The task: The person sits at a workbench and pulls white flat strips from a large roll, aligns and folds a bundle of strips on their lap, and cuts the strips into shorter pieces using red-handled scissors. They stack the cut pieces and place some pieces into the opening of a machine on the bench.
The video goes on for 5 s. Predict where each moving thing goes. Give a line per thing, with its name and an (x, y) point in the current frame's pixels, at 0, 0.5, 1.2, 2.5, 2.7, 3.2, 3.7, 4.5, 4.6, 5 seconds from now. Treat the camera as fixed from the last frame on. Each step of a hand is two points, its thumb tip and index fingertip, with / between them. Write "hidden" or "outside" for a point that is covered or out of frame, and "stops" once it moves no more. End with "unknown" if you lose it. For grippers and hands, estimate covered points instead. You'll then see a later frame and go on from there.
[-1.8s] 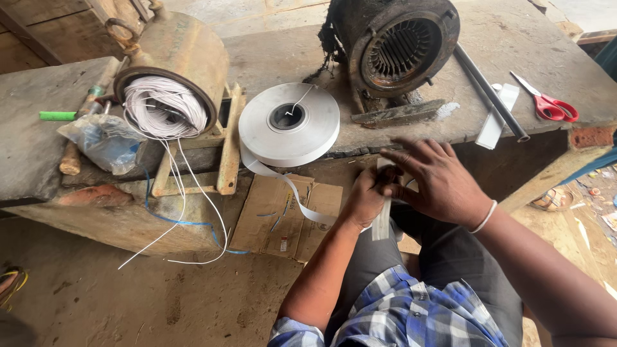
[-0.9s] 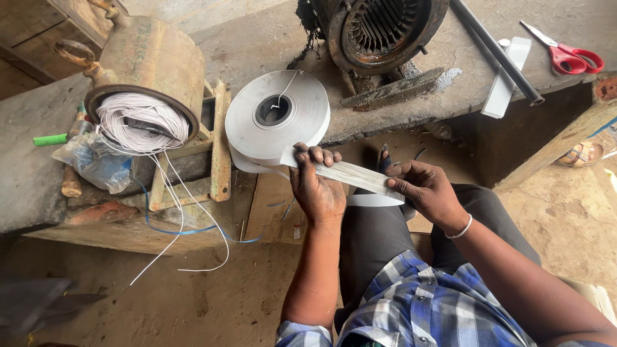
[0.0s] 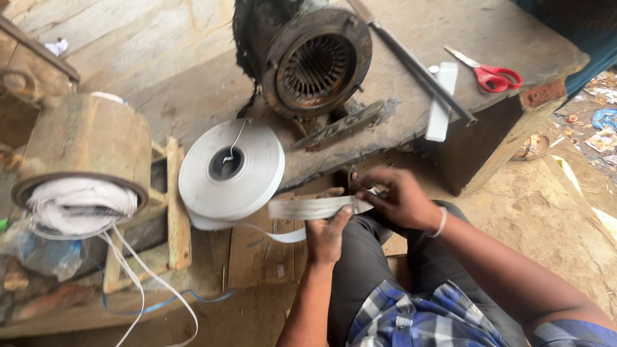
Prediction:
red-handled scissors: (487, 74) (481, 67) (418, 229) (371, 235) (371, 234) (371, 232) (369, 232) (484, 69) (477, 70) (484, 79)
creased grey-white strip: (318, 207) (316, 203) (320, 199) (319, 206) (320, 207) (316, 209) (317, 206) (323, 207) (321, 208) (332, 209)
short white strip: hidden hidden hidden hidden hidden hidden hidden (293, 225) (294, 225) (323, 219)
left hand: (348, 208)/(340, 192) (331, 203)/(324, 187) (336, 195)/(328, 182) (347, 196)/(342, 186) (348, 197)/(344, 187) (350, 197)/(345, 188) (348, 196)/(343, 186) (364, 201)/(353, 183) (364, 201)/(354, 184) (374, 206)/(362, 184)
right hand: (373, 191)/(368, 181) (475, 82)/(506, 81) (440, 244)/(421, 235) (386, 254)/(375, 251) (386, 253)/(375, 250) (387, 253)/(376, 251) (386, 250)/(375, 252) (480, 80)/(500, 70) (471, 74)/(483, 66) (384, 191)/(388, 191)

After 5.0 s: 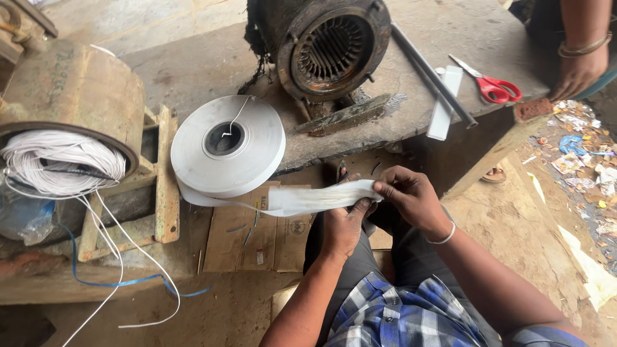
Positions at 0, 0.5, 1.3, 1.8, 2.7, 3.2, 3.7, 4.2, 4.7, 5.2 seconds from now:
creased grey-white strip: (325, 198) (319, 194) (319, 195) (329, 195) (363, 178) (354, 182) (346, 197) (343, 220) (335, 207) (302, 197)
short white strip: (318, 205) (436, 118) (441, 127) (448, 98) (444, 103) stops
left hand: (367, 198)/(357, 176) (366, 196)/(354, 171) (367, 195)/(357, 171) (367, 194)/(357, 170) (373, 209)/(349, 171) (359, 184)/(359, 176) (335, 175)/(345, 171) (350, 190)/(357, 184) (323, 176)/(336, 178) (246, 179)/(256, 175)
right hand: (380, 184)/(383, 185) (460, 142)/(464, 140) (449, 159)/(444, 152) (437, 134)/(434, 117) (376, 169)/(374, 170) (361, 189)/(367, 156) (359, 192)/(363, 152) (343, 208)/(334, 155) (341, 210)/(336, 173) (344, 201)/(339, 195)

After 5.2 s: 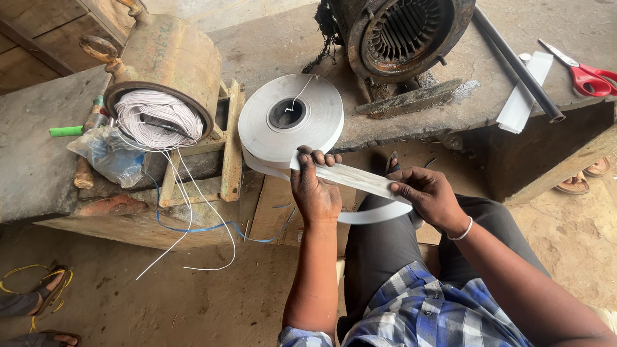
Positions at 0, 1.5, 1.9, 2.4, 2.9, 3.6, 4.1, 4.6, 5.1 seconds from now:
red-handled scissors: (582, 73) (599, 80) (444, 216) (410, 223) (408, 211) (408, 209) (561, 105) (567, 84) (567, 84)
left hand: (304, 152)/(312, 150) (373, 169)/(365, 151) (373, 166)/(363, 149) (378, 166)/(366, 150) (386, 170)/(375, 157) (388, 170)/(376, 158) (387, 172)/(376, 156) (403, 178)/(388, 157) (408, 178)/(394, 155)
right hand: (395, 188)/(390, 181) (574, 89)/(600, 93) (466, 240)/(438, 238) (426, 241)/(402, 246) (417, 235)/(402, 231) (416, 230)/(402, 232) (551, 128)/(559, 122) (483, 139)/(470, 134) (418, 171)/(423, 175)

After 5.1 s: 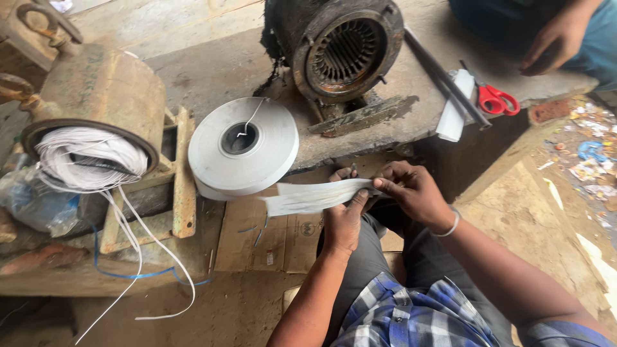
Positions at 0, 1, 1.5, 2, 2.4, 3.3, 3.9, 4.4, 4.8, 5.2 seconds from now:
creased grey-white strip: (323, 196) (318, 191) (319, 190) (327, 188) (320, 188) (390, 221) (386, 227) (373, 235) (372, 188) (350, 184)
short white strip: (313, 204) (455, 110) stops
left hand: (366, 191)/(351, 170) (366, 189)/(350, 168) (365, 188)/(349, 167) (366, 189)/(351, 166) (360, 187)/(346, 166) (372, 248)/(368, 247) (257, 250)/(252, 242) (302, 210)/(297, 203) (338, 241)/(330, 230) (347, 173)/(356, 167)
right hand: (374, 184)/(380, 187) (457, 137)/(452, 132) (438, 140)/(444, 123) (439, 138)/(442, 117) (384, 180)/(379, 174) (387, 213)/(379, 209) (379, 217)/(372, 215) (366, 223)/(355, 225) (367, 186)/(359, 177) (355, 198)/(367, 161)

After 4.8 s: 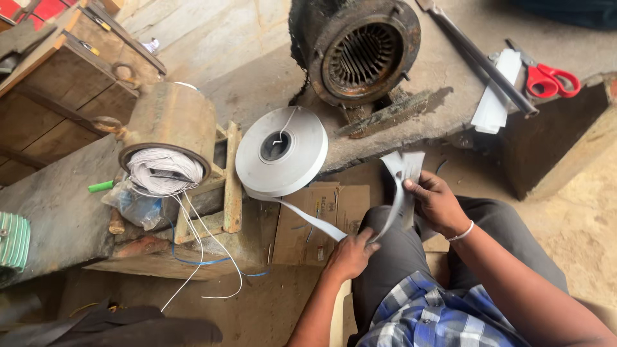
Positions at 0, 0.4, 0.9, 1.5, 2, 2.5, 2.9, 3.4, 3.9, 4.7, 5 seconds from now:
red-handled scissors: (543, 76) (543, 76) (543, 76) (543, 76) (543, 76) (543, 76) (543, 76) (543, 76) (539, 71) (409, 242) (398, 223)
creased grey-white strip: (410, 186) (382, 183) (382, 202) (384, 211) (380, 213) (339, 193) (334, 191) (325, 188) (306, 191) (327, 192) (340, 187)
left hand: (377, 240)/(370, 228) (378, 172)/(389, 165) (381, 176)/(394, 173) (387, 177)/(398, 175) (387, 178)/(396, 176) (288, 179)/(296, 171) (289, 181)/(290, 166) (363, 183)/(361, 170) (348, 178)/(343, 167) (360, 178)/(355, 166) (369, 177)/(364, 164)
right hand: (404, 184)/(397, 175) (386, 197)/(398, 159) (398, 171)/(391, 150) (387, 176)/(367, 146) (379, 198)/(365, 153) (378, 198)/(375, 190) (378, 187)/(375, 184) (382, 171)/(379, 165) (531, 85)/(556, 79) (429, 263)/(408, 263) (412, 239)/(399, 245)

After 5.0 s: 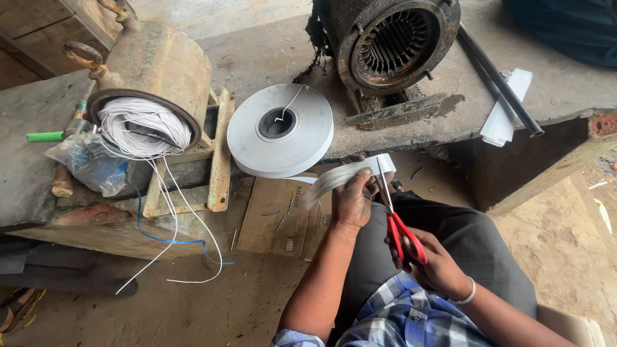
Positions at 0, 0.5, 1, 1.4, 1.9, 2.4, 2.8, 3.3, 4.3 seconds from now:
red-handled scissors: (395, 222) (391, 212) (393, 213) (391, 214) (468, 130) (462, 100) stops
creased grey-white strip: (336, 177) (344, 177) (347, 176) (337, 180) (341, 180) (342, 179) (373, 180) (349, 177) (432, 197)
short white strip: hidden hidden hidden hidden (330, 191) (347, 186) (443, 136) (504, 113) (504, 118)
left hand: (369, 171)/(365, 158) (375, 173)/(370, 160) (373, 175)/(372, 162) (375, 173)/(371, 161) (380, 172)/(370, 160) (388, 177)/(389, 170) (395, 183)/(393, 165) (394, 181)/(394, 167) (429, 238)/(419, 218)
right hand: (404, 239)/(387, 244) (398, 235)/(384, 233) (402, 234)/(385, 235) (398, 236)/(385, 238) (467, 152)/(485, 142) (418, 168)/(416, 156) (473, 164)/(473, 160) (508, 159)/(504, 149) (435, 202)/(433, 202)

